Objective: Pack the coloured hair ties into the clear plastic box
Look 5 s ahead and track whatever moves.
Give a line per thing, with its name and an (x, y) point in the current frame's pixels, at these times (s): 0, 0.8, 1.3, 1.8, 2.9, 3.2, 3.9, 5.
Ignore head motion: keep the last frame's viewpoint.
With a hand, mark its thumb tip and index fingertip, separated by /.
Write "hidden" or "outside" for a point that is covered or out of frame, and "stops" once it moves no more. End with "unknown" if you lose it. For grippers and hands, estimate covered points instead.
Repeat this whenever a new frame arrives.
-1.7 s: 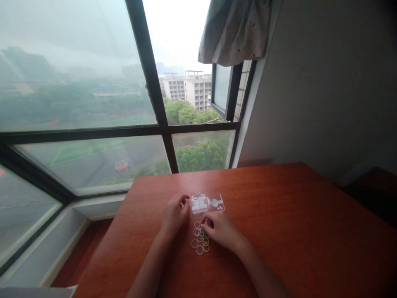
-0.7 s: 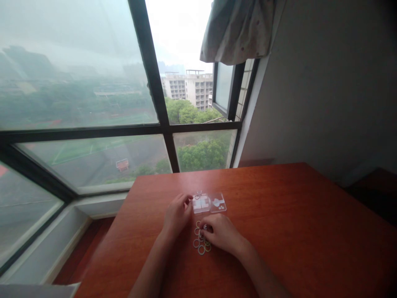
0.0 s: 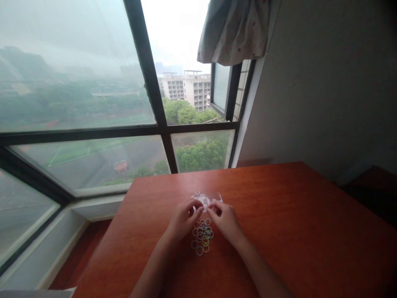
pastel hair tie: hidden hidden hidden (202, 230) (205, 209) (205, 208) hidden hidden
left hand: (201, 209)/(202, 211) (190, 199)/(191, 200) (189, 201)/(190, 202) (189, 202)/(190, 202) (202, 207)/(202, 211) (202, 208)/(202, 212) (190, 200)/(190, 201) (188, 200)/(189, 201)
right hand: (209, 210)/(208, 213) (207, 216)/(205, 218) (203, 228)/(201, 227) (204, 230)/(200, 228) (209, 210)/(208, 212) (209, 209)/(208, 211) (208, 213)/(207, 214) (204, 234)/(199, 234)

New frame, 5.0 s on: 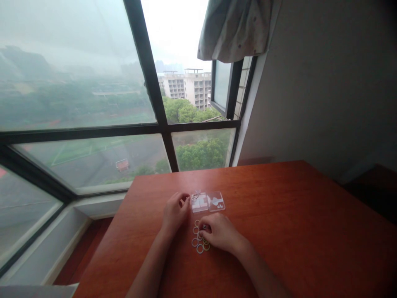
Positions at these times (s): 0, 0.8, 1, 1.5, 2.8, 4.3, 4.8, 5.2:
light hair tie: (202, 231) (206, 207) (207, 207) (193, 197) hidden hidden hidden hidden
pale blue hair tie: (195, 231) (195, 231) (195, 231) (195, 231) (196, 229) (206, 206) hidden hidden
left hand: (188, 198)/(189, 199) (203, 206)/(203, 208) (206, 208)/(206, 212) (192, 198)/(192, 201) (188, 198)/(189, 198) (205, 208)/(205, 212) (191, 197)/(191, 199) (193, 196)/(193, 198)
right hand: (204, 232)/(199, 232) (209, 209)/(208, 211) (210, 207)/(209, 209) (211, 208)/(209, 210) (202, 225)/(198, 226) (210, 207)/(209, 208) (203, 227)/(199, 227) (202, 234)/(199, 235)

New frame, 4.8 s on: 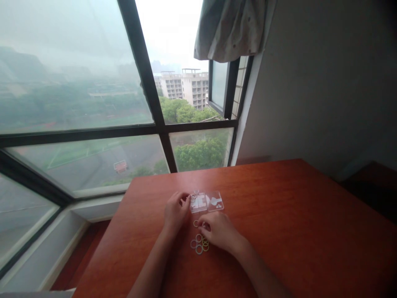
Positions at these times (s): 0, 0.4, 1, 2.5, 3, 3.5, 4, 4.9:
pale green hair tie: (198, 238) (198, 237) (201, 216) hidden hidden hidden hidden hidden
right hand: (202, 227)/(198, 228) (201, 235)/(198, 236) (205, 215)/(204, 216) (210, 211)/(208, 212) (210, 215)/(208, 216) (206, 223)/(205, 223) (206, 224)/(205, 226) (210, 216)/(209, 219)

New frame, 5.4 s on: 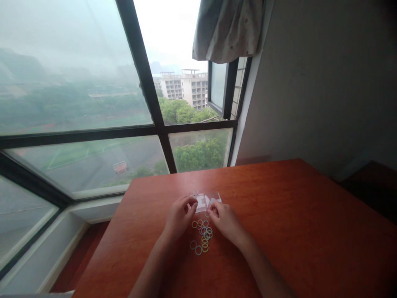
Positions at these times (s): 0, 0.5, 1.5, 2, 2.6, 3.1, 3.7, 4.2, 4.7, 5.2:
mint hair tie: (207, 213) (205, 209) (193, 202) hidden hidden hidden hidden hidden hidden hidden
yellow-green hair tie: (209, 231) (209, 231) (209, 231) (209, 229) (207, 217) (205, 209) (193, 203) hidden hidden hidden
green hair tie: hidden hidden (206, 235) (206, 235) (206, 235) (206, 235) (206, 235) (206, 234) (206, 232) (203, 217)
left hand: (196, 205)/(197, 206) (204, 211)/(205, 214) (192, 205)/(192, 208) (191, 204)/(192, 205) (196, 206)/(198, 207) (202, 211)/(204, 214) (190, 206)/(192, 207) (189, 204)/(191, 205) (189, 204)/(191, 205) (199, 209)/(199, 212)
right hand: (210, 212)/(210, 214) (209, 208)/(208, 211) (210, 213)/(209, 215) (214, 227)/(210, 227) (210, 217)/(209, 218) (210, 211)/(209, 212) (212, 220)/(210, 221) (211, 234)/(208, 234) (211, 230)/(208, 232) (211, 215)/(209, 217)

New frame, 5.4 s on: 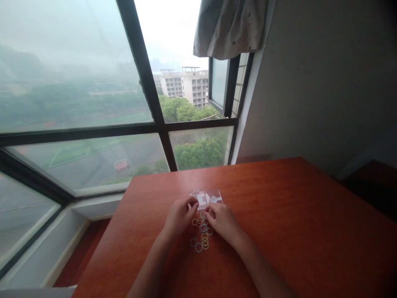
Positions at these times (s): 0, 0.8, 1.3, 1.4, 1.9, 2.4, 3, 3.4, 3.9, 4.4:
green hair tie: (203, 215) (204, 208) (205, 207) (205, 207) (194, 201) (194, 201) hidden hidden hidden hidden
white hair tie: (210, 232) (210, 232) (210, 232) (210, 232) (210, 232) (210, 231) (209, 213) (205, 208) (194, 201) hidden
left hand: (197, 205)/(197, 209) (200, 208)/(201, 210) (201, 211)/(204, 213) (200, 209)/(201, 212) (190, 204)/(191, 206) (189, 203)/(191, 205) (198, 206)/(198, 208) (203, 211)/(204, 214) (190, 203)/(192, 205) (191, 203)/(192, 205)
right hand: (208, 213)/(207, 214) (208, 210)/(208, 211) (208, 209)/(207, 210) (208, 209)/(207, 211) (210, 222)/(208, 223) (213, 229)/(212, 231) (211, 212)/(210, 213) (209, 211)/(208, 212) (211, 216)/(209, 218) (211, 220)/(209, 221)

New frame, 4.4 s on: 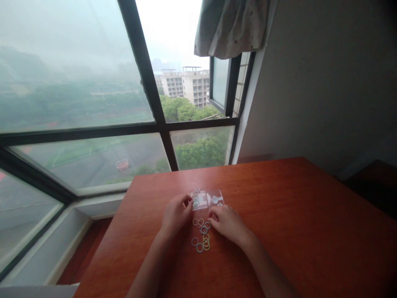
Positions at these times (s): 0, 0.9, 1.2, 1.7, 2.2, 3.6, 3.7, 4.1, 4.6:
white hair tie: (208, 223) (208, 216) (207, 208) (193, 200) hidden hidden hidden hidden hidden
light blue hair tie: (205, 230) (205, 230) (205, 230) (205, 230) (205, 229) (205, 207) (198, 202) stops
left hand: (192, 202)/(193, 205) (197, 204)/(198, 207) (205, 210)/(206, 212) (190, 202)/(191, 204) (192, 204)/(194, 207) (200, 207)/(201, 210) (196, 203)/(197, 206) (192, 201)/(193, 203) (190, 200)/(191, 202)
right hand: (212, 219)/(210, 220) (210, 215)/(209, 216) (210, 209)/(209, 210) (209, 222)/(208, 224) (208, 227)/(208, 228) (211, 209)/(210, 211) (211, 209)/(210, 211) (211, 211)/(210, 213) (208, 221)/(206, 222)

